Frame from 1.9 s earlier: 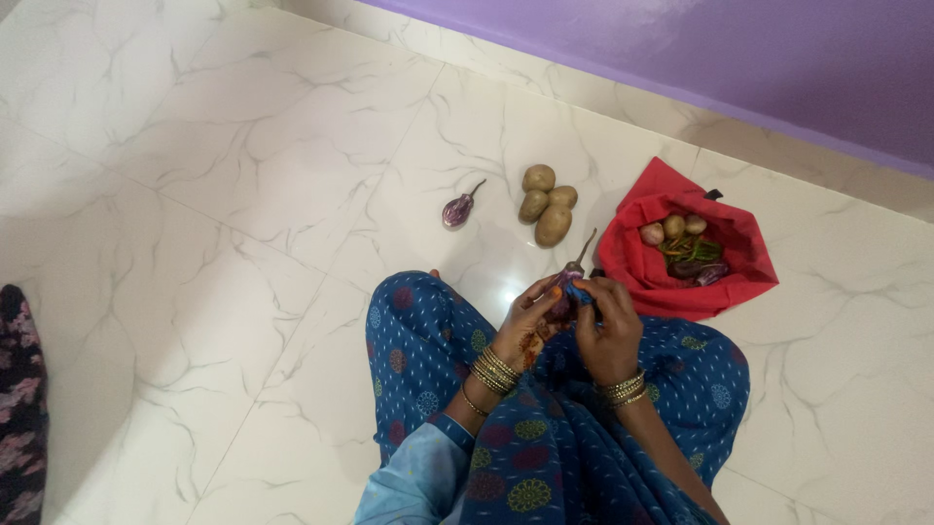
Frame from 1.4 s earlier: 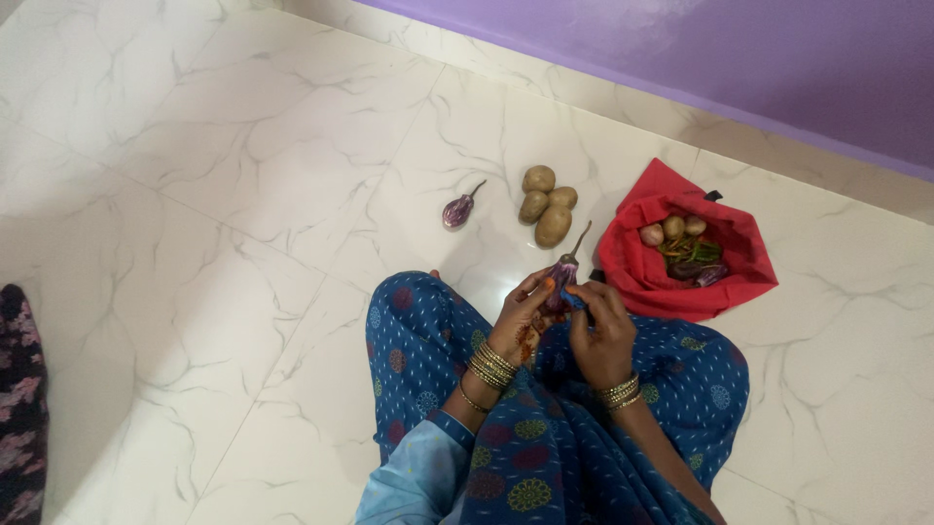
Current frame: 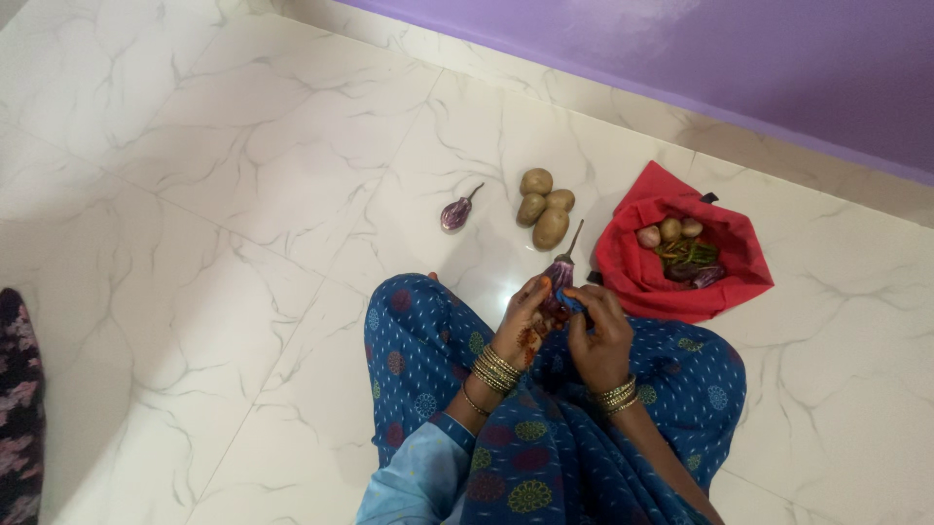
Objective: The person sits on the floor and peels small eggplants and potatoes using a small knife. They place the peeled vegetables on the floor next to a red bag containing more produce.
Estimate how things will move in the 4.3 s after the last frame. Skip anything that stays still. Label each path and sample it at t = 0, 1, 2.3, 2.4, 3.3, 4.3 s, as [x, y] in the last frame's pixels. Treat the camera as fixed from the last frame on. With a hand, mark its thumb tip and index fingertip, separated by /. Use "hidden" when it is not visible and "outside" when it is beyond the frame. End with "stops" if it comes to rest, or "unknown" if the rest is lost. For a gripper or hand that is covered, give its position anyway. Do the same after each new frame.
small blue knife: [568, 300] [587, 291] [578, 297] [573, 299] stops

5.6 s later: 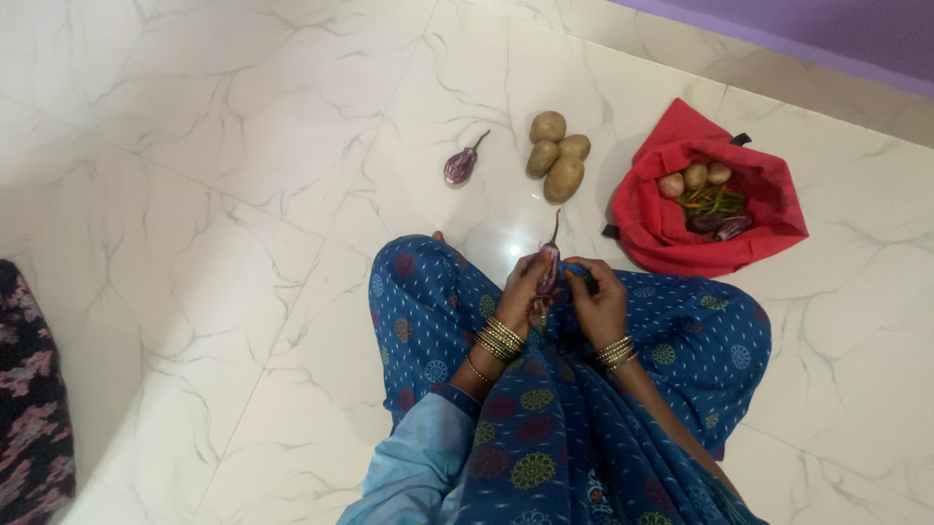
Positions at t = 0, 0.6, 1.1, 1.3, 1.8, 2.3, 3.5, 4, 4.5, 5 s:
striped purple eggplant: [546, 271] [503, 213] [491, 187] [478, 192] [465, 187] stops
small blue knife: [574, 270] [591, 247] [526, 216] [541, 225] [796, 222] [774, 212] [585, 251] [589, 257] [595, 253] [590, 261]
green chili: hidden hidden hidden hidden hidden hidden [565, 255] [581, 243] [575, 256] [578, 243]
left hand: [544, 257]/[549, 256] [521, 214]/[493, 205] [489, 187]/[481, 165] [483, 187]/[470, 170] [628, 203]/[627, 186] [728, 202]/[731, 194] [564, 248]/[563, 239] [575, 258]/[579, 247] stops
right hand: [571, 272]/[569, 263] [579, 248]/[582, 239] [519, 217]/[514, 206] [535, 226]/[534, 217] [799, 204]/[798, 202] [770, 208]/[773, 201] [585, 255]/[584, 241] [588, 256]/[589, 243] stops

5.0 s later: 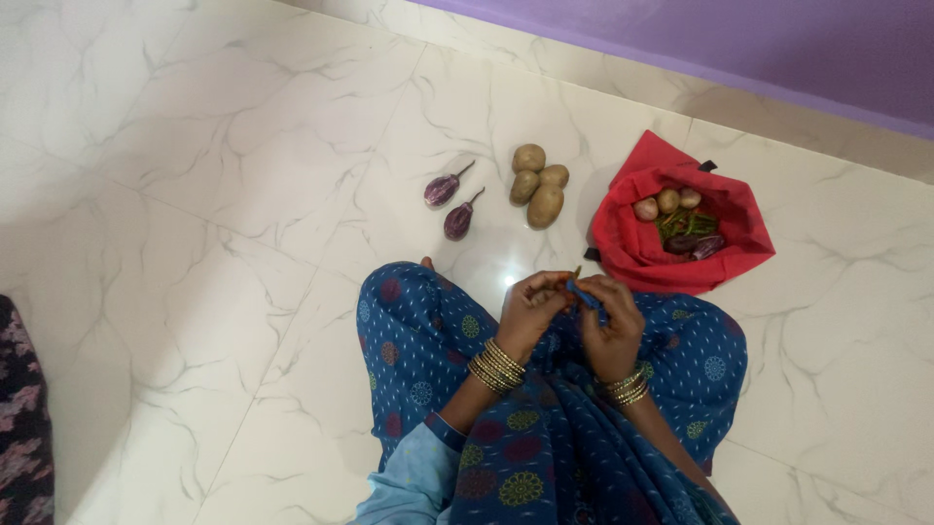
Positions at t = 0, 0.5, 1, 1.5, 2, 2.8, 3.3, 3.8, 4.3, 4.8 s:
small blue knife: [584, 296] [590, 291] [584, 292] [593, 291] [599, 284] [582, 291] [566, 286] [639, 260] [749, 251] [656, 246]
green chili: [572, 279] [577, 281] [573, 280] [571, 288] [567, 282] [539, 299] stops
small dark purple eggplant: [682, 244] [682, 244] [682, 244] [682, 244] [682, 244] [682, 244] [682, 244] [682, 244] [657, 245] [630, 246]
left hand: [568, 296]/[573, 279] [565, 295]/[575, 277] [570, 294]/[575, 276] [570, 288]/[580, 274] [561, 289]/[566, 278] [476, 239]/[462, 219] [461, 208]/[443, 194] [566, 234]/[556, 206] [710, 255]/[724, 233] [631, 250]/[633, 233]
right hand: [587, 296]/[583, 281] [589, 292]/[589, 276] [587, 294]/[585, 280] [593, 290]/[593, 277] [596, 284]/[599, 273] [577, 291]/[579, 282] [562, 287]/[564, 277] [631, 260]/[637, 250] [742, 249]/[748, 239] [659, 251]/[660, 238]

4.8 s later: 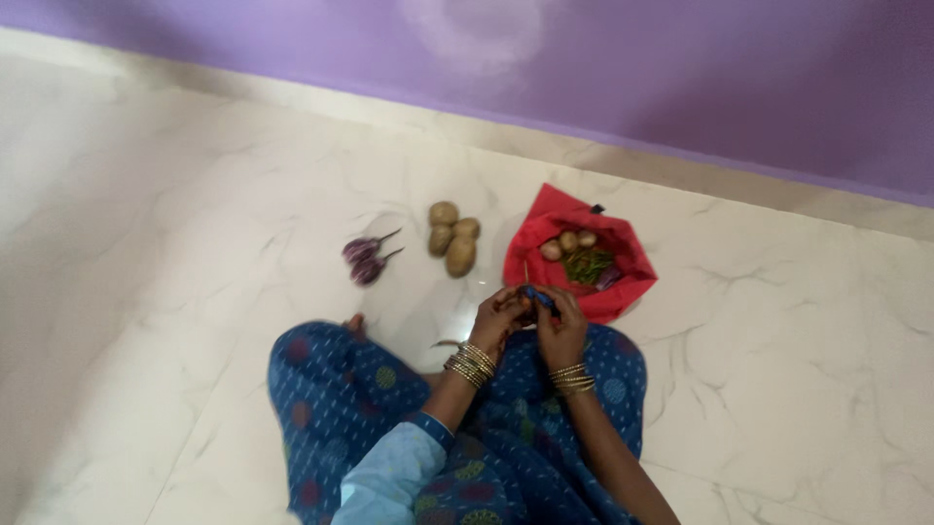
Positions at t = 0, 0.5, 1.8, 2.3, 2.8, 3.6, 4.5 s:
small blue knife: [539, 296] [495, 372] [470, 291] [463, 303] stops
small dark purple eggplant: [524, 298] [474, 360] [461, 279] [453, 283] stops
left hand: [525, 302]/[527, 286] [474, 357]/[482, 331] [460, 291]/[466, 276] [456, 294]/[462, 283] [453, 292]/[461, 281] [450, 289]/[458, 278] [455, 294]/[466, 284]
right hand: [541, 300]/[541, 288] [496, 370]/[496, 358] [476, 294]/[469, 279] [469, 306]/[462, 288] stops

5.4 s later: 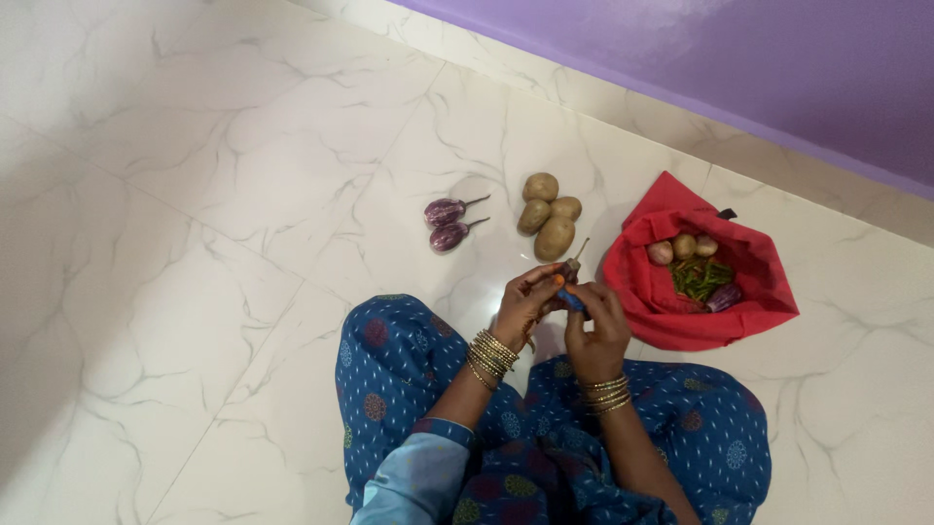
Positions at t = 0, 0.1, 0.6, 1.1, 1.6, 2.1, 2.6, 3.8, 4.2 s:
small blue knife: [571, 298] [582, 295] [591, 291] [584, 289] [587, 290] [588, 290] [582, 295] [559, 284] [519, 271]
small dark purple eggplant: [566, 276] [572, 277] [573, 280] [573, 279] [572, 278] [570, 277] [568, 275] [536, 272] [497, 222]
left hand: [558, 279]/[566, 266] [562, 283]/[572, 273] [560, 280]/[572, 275] [563, 284]/[572, 273] [564, 286]/[570, 272] [557, 279]/[568, 271] [562, 285]/[568, 270] [541, 274]/[534, 263] [498, 228]/[492, 218]
right hand: [578, 306]/[574, 285] [587, 300]/[587, 282] [590, 294]/[591, 278] [588, 295]/[588, 279] [589, 295]/[588, 278] [587, 292]/[587, 278] [585, 299]/[583, 283] [554, 286]/[556, 276] [517, 273]/[515, 260]

